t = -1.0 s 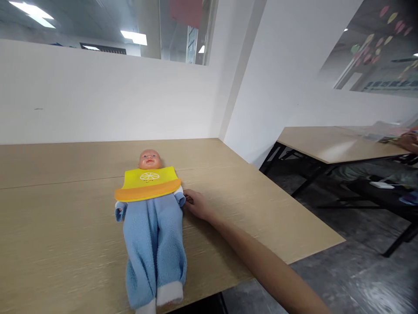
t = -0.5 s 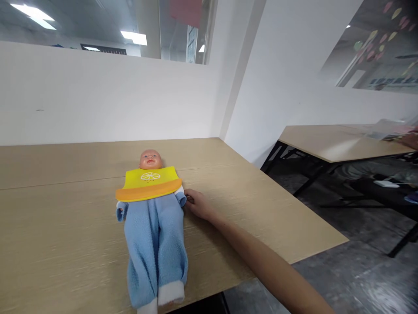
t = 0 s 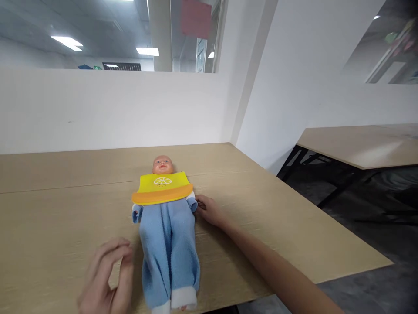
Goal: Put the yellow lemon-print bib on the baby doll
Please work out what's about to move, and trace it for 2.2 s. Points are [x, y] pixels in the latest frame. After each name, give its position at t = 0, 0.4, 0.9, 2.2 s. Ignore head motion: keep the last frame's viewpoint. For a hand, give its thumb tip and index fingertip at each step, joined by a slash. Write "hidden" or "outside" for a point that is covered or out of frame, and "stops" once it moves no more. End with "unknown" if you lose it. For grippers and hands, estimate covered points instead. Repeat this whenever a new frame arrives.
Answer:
yellow lemon-print bib: [163, 188] [163, 188] [163, 188] [162, 196]
left hand: [130, 253]/[128, 248] [128, 209]/[127, 207] [134, 178]/[144, 180] [139, 173]/[153, 175]
right hand: [197, 208]/[190, 205] [196, 202]/[191, 199] [191, 171]/[184, 176] [178, 168]/[167, 172]

